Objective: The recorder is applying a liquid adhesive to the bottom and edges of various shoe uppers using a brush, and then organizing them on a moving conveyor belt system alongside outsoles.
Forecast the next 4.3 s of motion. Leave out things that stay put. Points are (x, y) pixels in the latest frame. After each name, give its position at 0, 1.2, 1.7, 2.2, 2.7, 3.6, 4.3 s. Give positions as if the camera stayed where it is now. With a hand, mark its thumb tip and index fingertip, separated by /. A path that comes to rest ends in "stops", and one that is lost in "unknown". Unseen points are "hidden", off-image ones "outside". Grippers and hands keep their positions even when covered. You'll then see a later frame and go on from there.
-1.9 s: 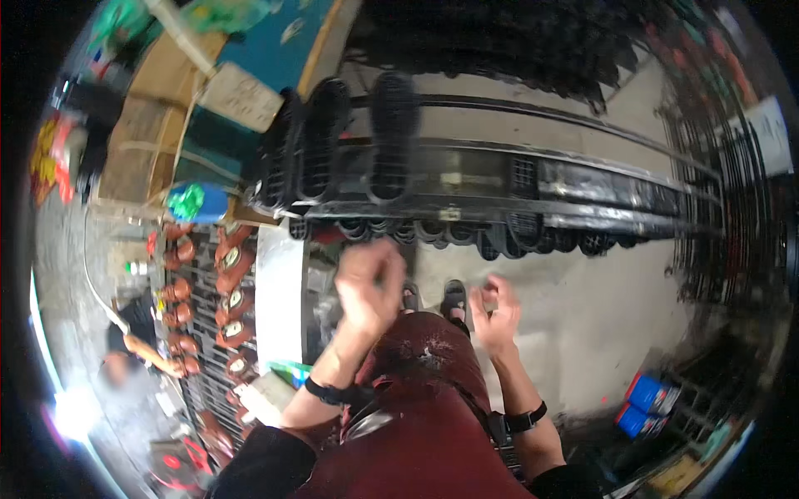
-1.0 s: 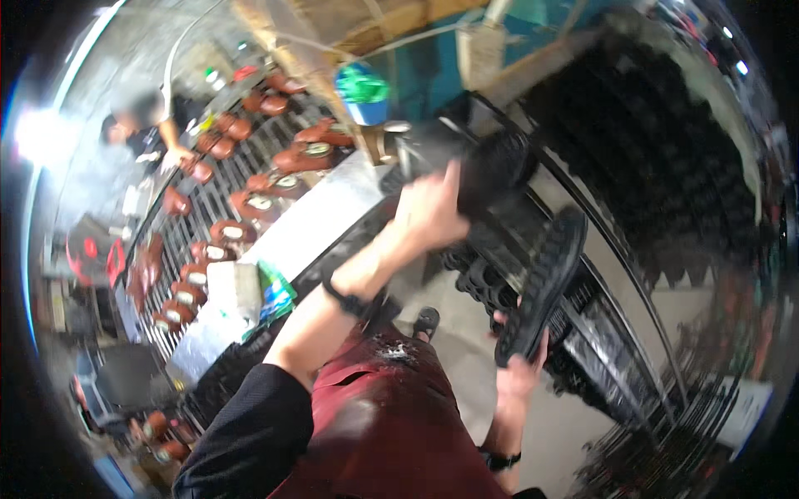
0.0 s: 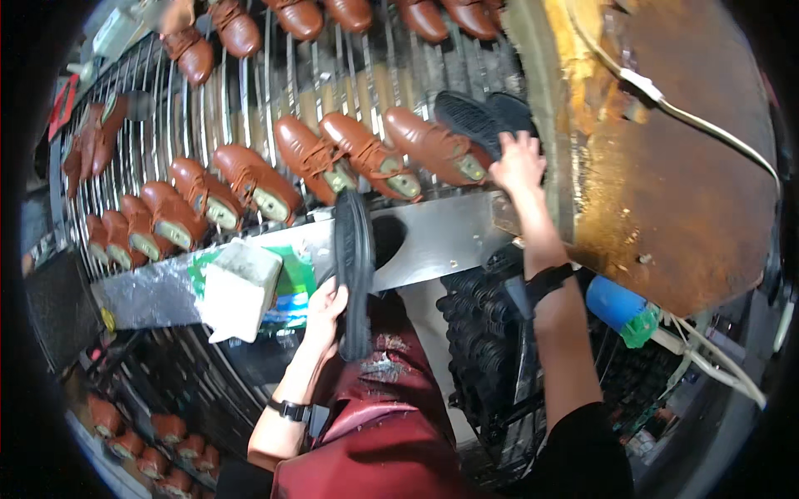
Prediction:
black rubber outsole: (474, 122) (504, 126) stops
black rubber outsole: (353, 274) (387, 134) (386, 142) stops
black rubber outsole: (388, 237) (386, 236) (459, 160) (499, 172) stops
stack of black outsoles: hidden hidden hidden hidden (495, 399) (478, 415) (517, 318)
left hand: (348, 285)/(356, 278) (401, 140)/(400, 146) (327, 256)/(322, 253) (343, 311)/(343, 304) (473, 406)/(473, 398) (503, 396)/(511, 376) (519, 334)/(513, 322)
right hand: (500, 167)/(507, 135) (366, 268)/(382, 268) (446, 213)/(484, 180) (420, 243)/(447, 219) (497, 412)/(487, 406) (477, 446)/(488, 446) (471, 433)/(465, 427)

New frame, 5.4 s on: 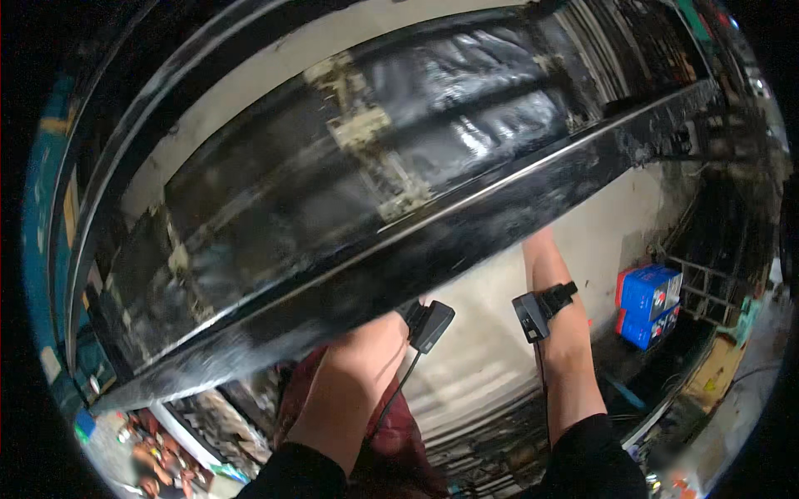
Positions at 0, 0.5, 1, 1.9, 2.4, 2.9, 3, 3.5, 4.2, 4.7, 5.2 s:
black rubber outsole: hidden (288, 431) (152, 493) (131, 485) (148, 434) hidden hidden hidden hidden (148, 436) (148, 436)
stack of black outsoles: hidden (421, 369) (206, 463) (65, 364) (65, 364) (65, 364) (65, 364) (65, 364) (65, 364) (65, 364) hidden
black rubber outsole: hidden hidden hidden hidden hidden hidden hidden hidden (315, 436) (184, 471) (148, 424)
black rubber outsole: hidden hidden hidden hidden hidden hidden hidden hidden (390, 384) (255, 440) (197, 484)
left hand: (460, 233)/(440, 213) (320, 428)/(311, 398) outside/(193, 483) (173, 482)/(171, 477) (165, 410)/(165, 414) (203, 416)/(205, 411) (263, 420)/(262, 409) (326, 267)/(302, 245) (341, 458)/(350, 419) (213, 472)/(200, 458) (167, 433)/(169, 423)
right hand: (498, 149)/(507, 147) (451, 371)/(455, 362) (224, 488)/(227, 445) (130, 447)/(130, 447) (238, 453)/(236, 450) (338, 426)/(349, 424) (337, 384)/(344, 381) (387, 194)/(360, 187) (392, 430)/(409, 408) (291, 453)/(286, 432) (194, 472)/(189, 460)

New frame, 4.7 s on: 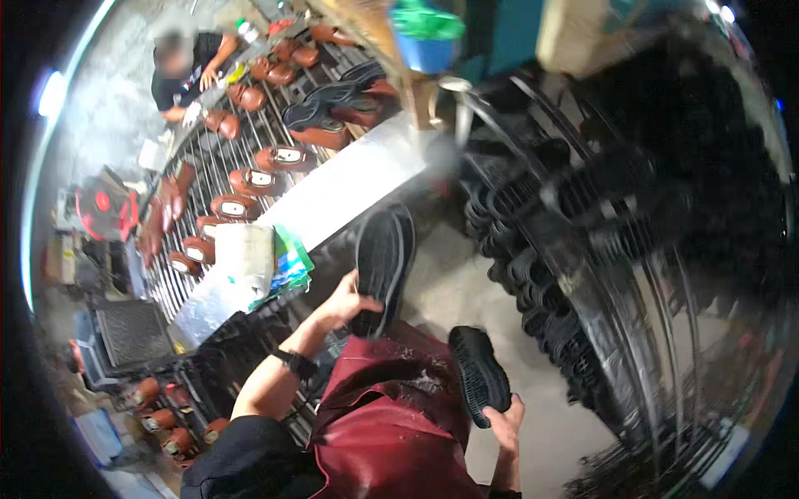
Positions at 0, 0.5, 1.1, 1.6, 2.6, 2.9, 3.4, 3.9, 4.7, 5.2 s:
black rubber outsole: (381, 268) (373, 151) (295, 188) (236, 166) (243, 165) (243, 165) (243, 165) (243, 165) (243, 165) hidden
black rubber outsole: (481, 374) (316, 254) (376, 164) (353, 158) (265, 146) (265, 146) (265, 146) (265, 146) (265, 146) hidden
black rubber outsole: hidden hidden hidden (322, 219) (301, 196) (202, 215) (228, 218) (215, 225) hidden hidden
black rubber outsole: hidden hidden hidden hidden (368, 162) (256, 158) (217, 195) (217, 195) hidden hidden
black rubber outsole: hidden hidden hidden hidden hidden (282, 203) (282, 203) (329, 205) (181, 249) (179, 259)
black rubber outsole: hidden hidden hidden hidden hidden (347, 154) (347, 154) (394, 163) (193, 235) (191, 246)
left hand: (381, 305)/(387, 277) (370, 189)/(360, 173) (313, 234)/(285, 211) (248, 173)/(241, 189) (311, 238)/(286, 217) (197, 222)/(200, 226) (231, 221)/(236, 227) (337, 239)/(324, 235) (186, 251)/(190, 251) (217, 340)/(211, 339)
right hand: (487, 408)/(498, 396) (355, 263)/(357, 242) (376, 190)/(412, 193) (359, 204)/(401, 182) (376, 173)/(399, 166) (278, 217)/(283, 171) (244, 214)/(240, 197) (373, 187)/(407, 186) (200, 248)/(202, 230) (193, 246)/(183, 235)

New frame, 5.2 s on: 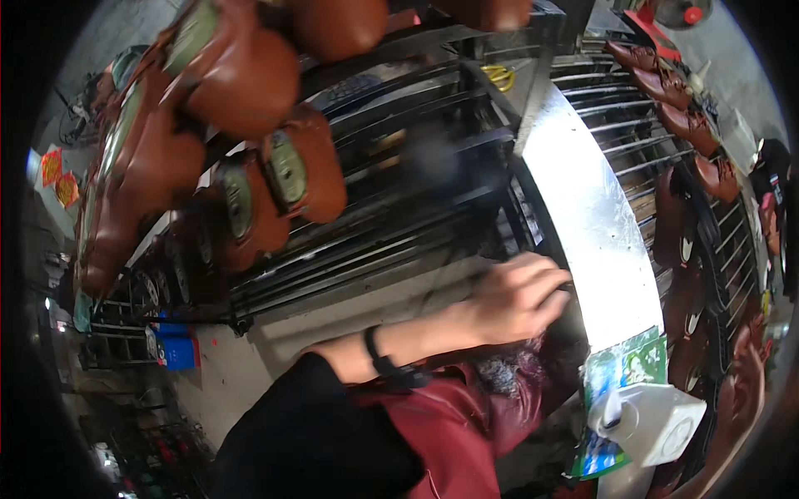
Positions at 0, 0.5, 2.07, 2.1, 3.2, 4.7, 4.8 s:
black rubber outsole: (708, 219) (731, 297) stops
black rubber outsole: (720, 281) (733, 366) stops
brown leather shoe upper: hidden (320, 158) (572, 332) (573, 336) (563, 331) (616, 340) (634, 329)
white glue brush: hidden (614, 419) (583, 462) (582, 464) (628, 360) (662, 431) (673, 419)
left hand: (559, 292)/(565, 272) (319, 124)/(306, 120) (587, 312)/(596, 289) (582, 320)/(592, 300) (556, 325)/(570, 324) (610, 316)/(645, 305) (615, 314)/(655, 300)
right hand: (731, 377)/(748, 348) (602, 425)/(628, 435) (582, 450)/(591, 452) (580, 453)/(590, 455) (631, 353)/(627, 350) (640, 444)/(658, 428) (655, 427)/(675, 412)

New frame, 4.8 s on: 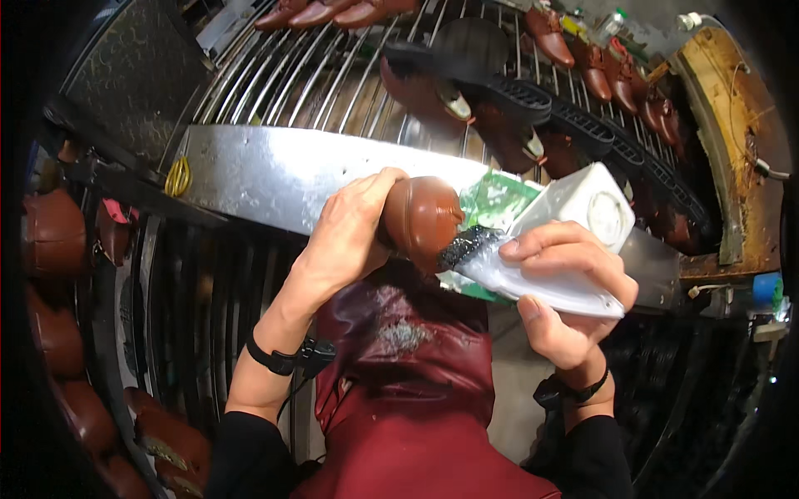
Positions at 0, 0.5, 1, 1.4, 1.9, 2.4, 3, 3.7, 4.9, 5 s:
brown leather shoe upper: (422, 222) (377, 191) (405, 308) (400, 303) (390, 287) (395, 279) (354, 235) (371, 233) (375, 174) (375, 168)
white glue brush: (531, 274) (554, 287) (538, 281) (496, 331) (470, 372) (501, 375) (524, 306) (537, 267) hidden hidden
left hand: (391, 233)/(407, 181) (348, 235)/(337, 168) (380, 330)/(380, 275) (370, 309)/(384, 269) (360, 271)/(378, 261) (363, 268)/(388, 252) (324, 222)/(320, 211) (317, 218)/(332, 207) (351, 157)/(349, 147) (345, 146)/(344, 138)
right hand: (521, 299)/(527, 263) (560, 285)/(556, 276) (562, 276)/(547, 280) (505, 336)/(495, 332) (469, 375)/(469, 362) (491, 393)/(491, 363) (527, 304)/(522, 307) (453, 316)/(462, 310) (445, 208)/(422, 229) (443, 201)/(420, 222)

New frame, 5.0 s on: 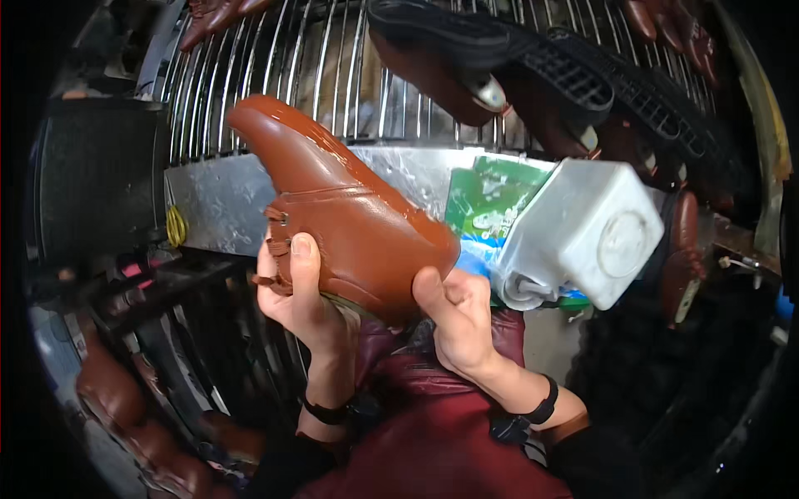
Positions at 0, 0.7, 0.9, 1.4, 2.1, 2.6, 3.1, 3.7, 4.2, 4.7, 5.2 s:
brown leather shoe upper: (347, 215) (324, 67) (330, 78) (364, 63) (364, 63) (364, 63) (364, 63) (364, 63) (364, 63) (364, 63) hidden
brown leather shoe upper: (682, 258) (682, 258) (682, 258) (681, 253) (710, 333) (703, 276) (676, 301) (706, 271) stops
black rubber outsole: hidden hidden hidden (672, 212) (753, 285) (762, 247) (759, 271) hidden (711, 453) stops
left hand: (296, 236)/(296, 214) (325, 55)/(304, 64) (347, 69)/(312, 74) (661, 259)/(663, 238) (725, 345)/(710, 305) (709, 339)/(717, 260) (692, 340)/(721, 259) (708, 420)/(720, 403) (742, 410)/(749, 395) (768, 349)/(760, 372) (736, 396)/(751, 394)
right hand: (418, 274)/(402, 284) (454, 306)/(448, 312) (631, 328)/(607, 378) (650, 302)/(671, 299) (683, 389)/(675, 361) (675, 298)/(672, 300) (645, 306)/(650, 307) (687, 468)/(686, 473) (693, 459)/(684, 471) (637, 401)/(637, 400) (725, 428)/(722, 447)

